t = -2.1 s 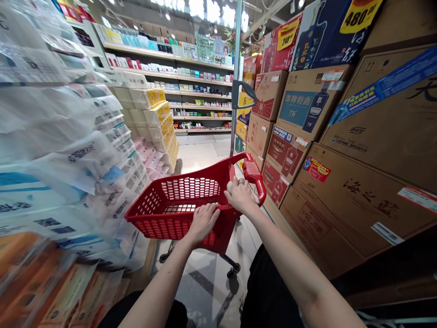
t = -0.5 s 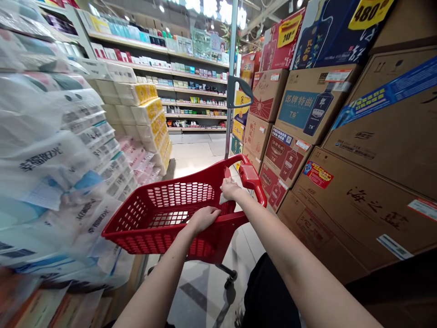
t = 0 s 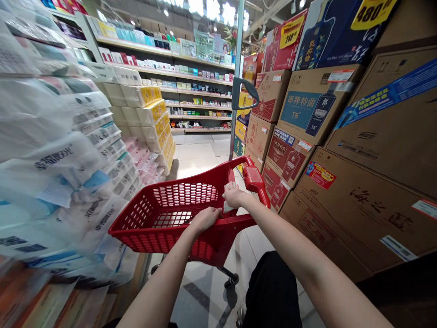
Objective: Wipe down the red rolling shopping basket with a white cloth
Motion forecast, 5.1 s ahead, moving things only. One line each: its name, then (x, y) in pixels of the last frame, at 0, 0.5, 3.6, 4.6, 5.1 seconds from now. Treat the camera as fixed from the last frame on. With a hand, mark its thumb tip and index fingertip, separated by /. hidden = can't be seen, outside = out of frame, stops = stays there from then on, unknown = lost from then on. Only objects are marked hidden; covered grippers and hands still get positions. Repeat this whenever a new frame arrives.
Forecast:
red rolling shopping basket: (187, 211) (185, 213) (197, 214) (196, 211) (193, 212)
white cloth: (228, 204) (228, 204) (237, 207) (233, 203) hidden
right hand: (229, 200)/(227, 186) (230, 200)/(227, 187) (239, 203)/(236, 189) (233, 204)/(238, 192) unknown

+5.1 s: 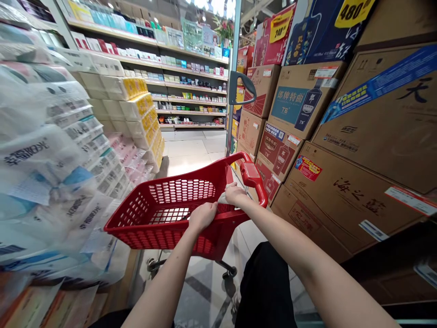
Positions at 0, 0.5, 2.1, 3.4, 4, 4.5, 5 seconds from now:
red rolling shopping basket: (184, 207) (184, 213) (181, 211) (169, 211) stops
white cloth: hidden hidden (228, 185) hidden (221, 210) stops
left hand: (217, 202)/(216, 214) (224, 207)/(221, 219) (218, 207)/(216, 219) (203, 206)/(205, 217) (203, 205)/(203, 214) (203, 205)/(203, 215) (188, 212)/(185, 224)

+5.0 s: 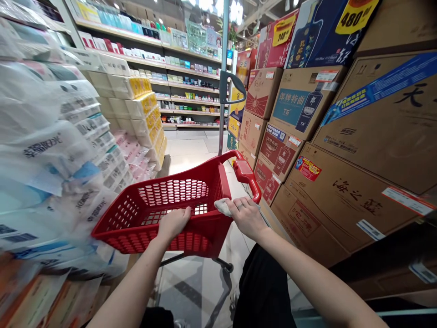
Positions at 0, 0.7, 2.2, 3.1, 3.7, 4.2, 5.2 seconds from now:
red rolling shopping basket: (175, 207) (188, 205) (187, 203) (187, 201) (183, 201) (183, 199) (197, 200)
white cloth: (223, 206) (219, 213) (219, 206) (226, 201) (225, 198) (217, 197) (212, 207)
left hand: (191, 207)/(188, 219) (197, 211)/(194, 220) (196, 210)/(195, 216) (201, 204)/(198, 214) (200, 210)/(198, 211) (192, 212)/(187, 215) (210, 212)/(207, 214)
right hand: (235, 211)/(228, 201) (230, 217)/(222, 206) (229, 211)/(222, 201) (239, 206)/(233, 195) (236, 204)/(231, 192) (226, 202)/(220, 192) (220, 205)/(218, 202)

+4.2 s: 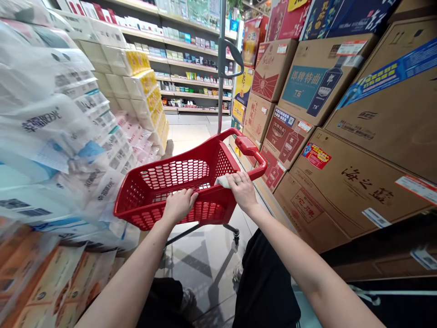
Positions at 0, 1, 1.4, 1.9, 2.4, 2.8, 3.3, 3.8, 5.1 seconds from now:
red rolling shopping basket: (188, 181) (203, 183) (204, 181) (203, 181) (204, 182) (205, 179) (207, 180) (209, 180) (211, 181)
white cloth: (223, 180) (218, 190) (229, 184) (215, 188) (237, 180) (239, 177) (217, 191) (238, 180) (245, 179)
left hand: (198, 194)/(193, 197) (216, 194)/(212, 196) (213, 196)/(209, 199) (212, 196)/(210, 198) (215, 199)/(212, 197) (197, 200)/(193, 205) (200, 202)/(196, 207) (206, 202)/(203, 205) (212, 204)/(210, 208)
right hand: (232, 185)/(227, 175) (226, 188)/(223, 186) (238, 183)/(235, 180) (222, 188)/(220, 186) (248, 178)/(246, 176) (241, 180)/(240, 172) (224, 191)/(220, 187) (245, 185)/(241, 177) (249, 187)/(247, 185)

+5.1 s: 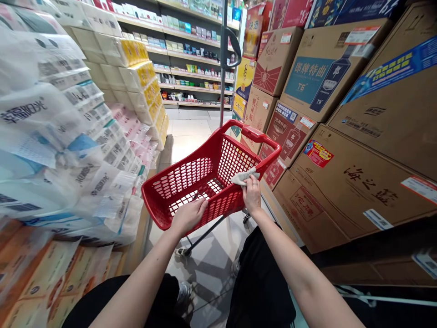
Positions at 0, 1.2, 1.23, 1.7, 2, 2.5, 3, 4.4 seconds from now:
white cloth: (242, 177) (224, 188) (224, 188) (234, 179) (240, 180) (219, 190) (230, 190) (201, 207)
left hand: (207, 202)/(205, 206) (198, 200)/(199, 202) (198, 199)/(199, 202) (201, 200)/(202, 205) (201, 200)/(201, 203) (193, 206)/(194, 210) (182, 211)/(174, 226) (182, 212)/(176, 228)
right hand: (246, 186)/(244, 183) (231, 193)/(227, 184) (231, 192)/(227, 183) (242, 178)/(239, 177) (230, 187)/(228, 186) (231, 190)/(223, 185) (211, 201)/(208, 195) (207, 206)/(201, 202)

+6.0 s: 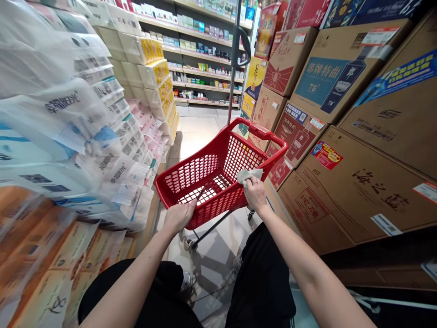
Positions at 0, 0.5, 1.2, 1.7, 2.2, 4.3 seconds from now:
white cloth: (249, 176) (253, 171) (224, 184) (254, 174) (233, 192) (222, 207)
left hand: (195, 201)/(190, 216) (204, 201)/(202, 210) (207, 199)/(203, 213) (208, 202)/(203, 209) (214, 199)/(205, 214) (205, 193)/(211, 191)
right hand: (247, 184)/(248, 182) (253, 181)/(251, 175) (220, 193)/(219, 189) (250, 178)/(250, 174) (234, 193)/(234, 185) (222, 217)/(216, 207)

